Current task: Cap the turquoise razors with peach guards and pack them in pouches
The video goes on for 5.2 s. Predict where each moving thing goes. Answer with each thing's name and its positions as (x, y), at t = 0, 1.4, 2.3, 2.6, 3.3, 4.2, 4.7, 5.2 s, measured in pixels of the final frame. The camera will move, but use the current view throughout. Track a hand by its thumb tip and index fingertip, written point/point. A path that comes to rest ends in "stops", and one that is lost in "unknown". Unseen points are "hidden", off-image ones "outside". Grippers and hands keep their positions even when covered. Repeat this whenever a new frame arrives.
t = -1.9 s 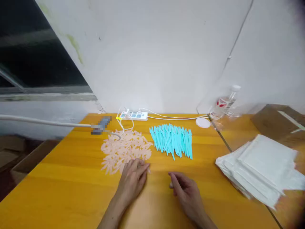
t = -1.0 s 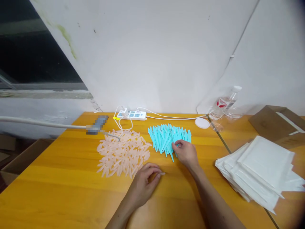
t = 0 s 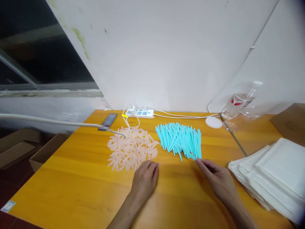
turquoise razor: (193, 157) (187, 169) (185, 173) (187, 173) (186, 184) stops
turquoise razor: hidden hidden hidden hidden hidden hidden (183, 142) (190, 149)
translucent peach guard: hidden (162, 163) (165, 169) (164, 171) (172, 176) hidden hidden hidden
left hand: (158, 168)/(161, 167) (160, 169)/(164, 165) (162, 172)/(163, 172) (160, 174)/(161, 173) (168, 177)/(171, 177) (152, 156)/(153, 156) (157, 156)/(156, 162) (156, 158)/(156, 155)
right hand: (197, 163)/(195, 165) (192, 172)/(189, 177) (192, 173)/(190, 180) (193, 173)/(191, 180) (193, 187)/(193, 196) (177, 140)/(181, 146) (180, 139)/(180, 143) (185, 143)/(186, 145)

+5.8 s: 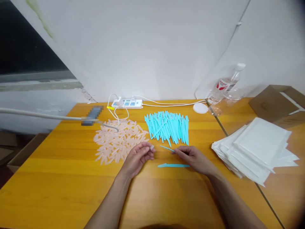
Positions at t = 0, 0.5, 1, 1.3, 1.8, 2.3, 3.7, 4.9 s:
turquoise razor: (172, 150) (172, 153) (172, 155) (173, 160) (174, 165) stops
turquoise razor: hidden hidden hidden hidden (161, 128) (172, 149) (172, 154) (174, 162)
translucent peach guard: (152, 149) (156, 150) (164, 155) (165, 161) hidden hidden hidden hidden
left hand: (150, 148)/(151, 147) (155, 151)/(156, 150) (161, 156)/(162, 156) (162, 161)/(164, 161) (159, 133)/(158, 132) (174, 147)/(173, 152) (154, 158)/(155, 160) (157, 165)/(161, 156)
right hand: (175, 151)/(173, 157) (174, 152)/(181, 161) (173, 154)/(172, 160) (172, 158)/(175, 161) (175, 152)/(178, 159) (172, 154)/(166, 152) (177, 153)/(176, 158) (162, 130)/(164, 131)

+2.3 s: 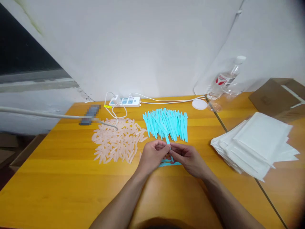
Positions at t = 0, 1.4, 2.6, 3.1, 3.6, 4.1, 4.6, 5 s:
turquoise razor: (169, 147) (170, 152) (172, 160) stops
turquoise razor: hidden hidden (161, 128) (167, 137) (171, 148) (169, 148) (169, 151) (172, 155)
translucent peach guard: hidden hidden hidden hidden (146, 149) (150, 147) (160, 150) hidden
left hand: (171, 144)/(171, 149) (151, 155)/(153, 158) (155, 163)/(159, 153) (145, 141)/(145, 143) (145, 148)/(146, 149) (147, 147)/(149, 149) (157, 151)/(159, 152) (165, 162)/(169, 153)
right hand: (169, 152)/(164, 150) (174, 150)/(174, 156) (160, 127)/(162, 128) (172, 137)/(172, 143) (175, 147)/(172, 152) (175, 149)/(173, 153) (172, 151)/(170, 153) (174, 148)/(174, 151)

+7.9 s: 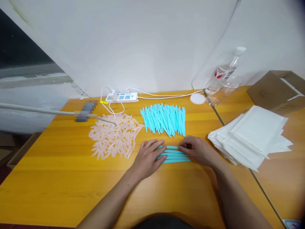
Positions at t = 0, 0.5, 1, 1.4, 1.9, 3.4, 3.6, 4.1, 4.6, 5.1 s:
turquoise razor: hidden (172, 127) (175, 134) (173, 140) (168, 142) (167, 145) (167, 147) stops
translucent peach guard: hidden hidden hidden hidden (146, 143) (150, 145) (155, 147) (159, 145) hidden hidden
left hand: (165, 157)/(169, 148) (143, 145)/(145, 139) (135, 136)/(135, 138) (136, 135)/(137, 137) (147, 143)/(147, 135) (148, 146)/(152, 145) (153, 147)/(158, 146) (156, 148)/(160, 145) (135, 140)/(137, 137) (141, 130)/(140, 134)
right hand: (180, 147)/(181, 151) (170, 124)/(171, 125) (176, 134)/(176, 136) (176, 142)/(176, 143) (174, 145)/(173, 145) (176, 145)/(173, 148) (174, 146)/(171, 149) (172, 146)/(170, 149) (165, 129)/(166, 131) (167, 131)/(167, 135)

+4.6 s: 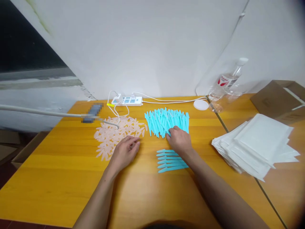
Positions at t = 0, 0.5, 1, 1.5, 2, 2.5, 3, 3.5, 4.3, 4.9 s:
turquoise razor: (168, 130) (168, 131) (171, 142) (170, 143) (169, 146) (172, 147) (172, 149) stops
turquoise razor: hidden hidden hidden hidden hidden hidden hidden hidden (178, 128) (186, 132)
translucent peach guard: hidden hidden (149, 140) (149, 140) (157, 145) (163, 147) hidden hidden hidden hidden
left hand: (139, 143)/(141, 140) (145, 132)/(144, 137) (149, 139)/(151, 136) (150, 141)/(151, 142) (154, 144)/(158, 147) (161, 148)/(163, 147) (161, 153)/(164, 148) (162, 163)/(164, 147) (142, 140)/(141, 141) (139, 140)/(140, 140)
right hand: (168, 133)/(169, 135) (171, 135)/(171, 139) (177, 144)/(179, 150) (176, 145)/(177, 150) (176, 146)/(174, 152) (179, 146)/(177, 149) (178, 150)/(177, 152) (182, 142)/(181, 145) (176, 128)/(177, 130) (187, 130)/(187, 131)

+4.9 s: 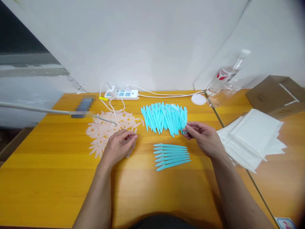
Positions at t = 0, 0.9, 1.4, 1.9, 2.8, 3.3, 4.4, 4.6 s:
turquoise razor: (184, 128) (170, 140) (168, 143) (168, 145) (170, 145) (169, 147) stops
translucent peach guard: (133, 137) (142, 147) (145, 144) (151, 143) (152, 143) (155, 147) hidden hidden
left hand: (136, 137)/(136, 136) (141, 149)/(142, 145) (145, 144)/(144, 140) (148, 146)/(147, 152) (149, 146)/(148, 151) (152, 146)/(152, 152) (142, 138)/(144, 136) (132, 139)/(134, 137)
right hand: (186, 126)/(185, 126) (178, 143)/(176, 145) (177, 145)/(175, 149) (179, 146)/(176, 150) (181, 145)/(178, 149) (178, 147)/(175, 151) (161, 124)/(164, 125) (159, 122)/(161, 125)

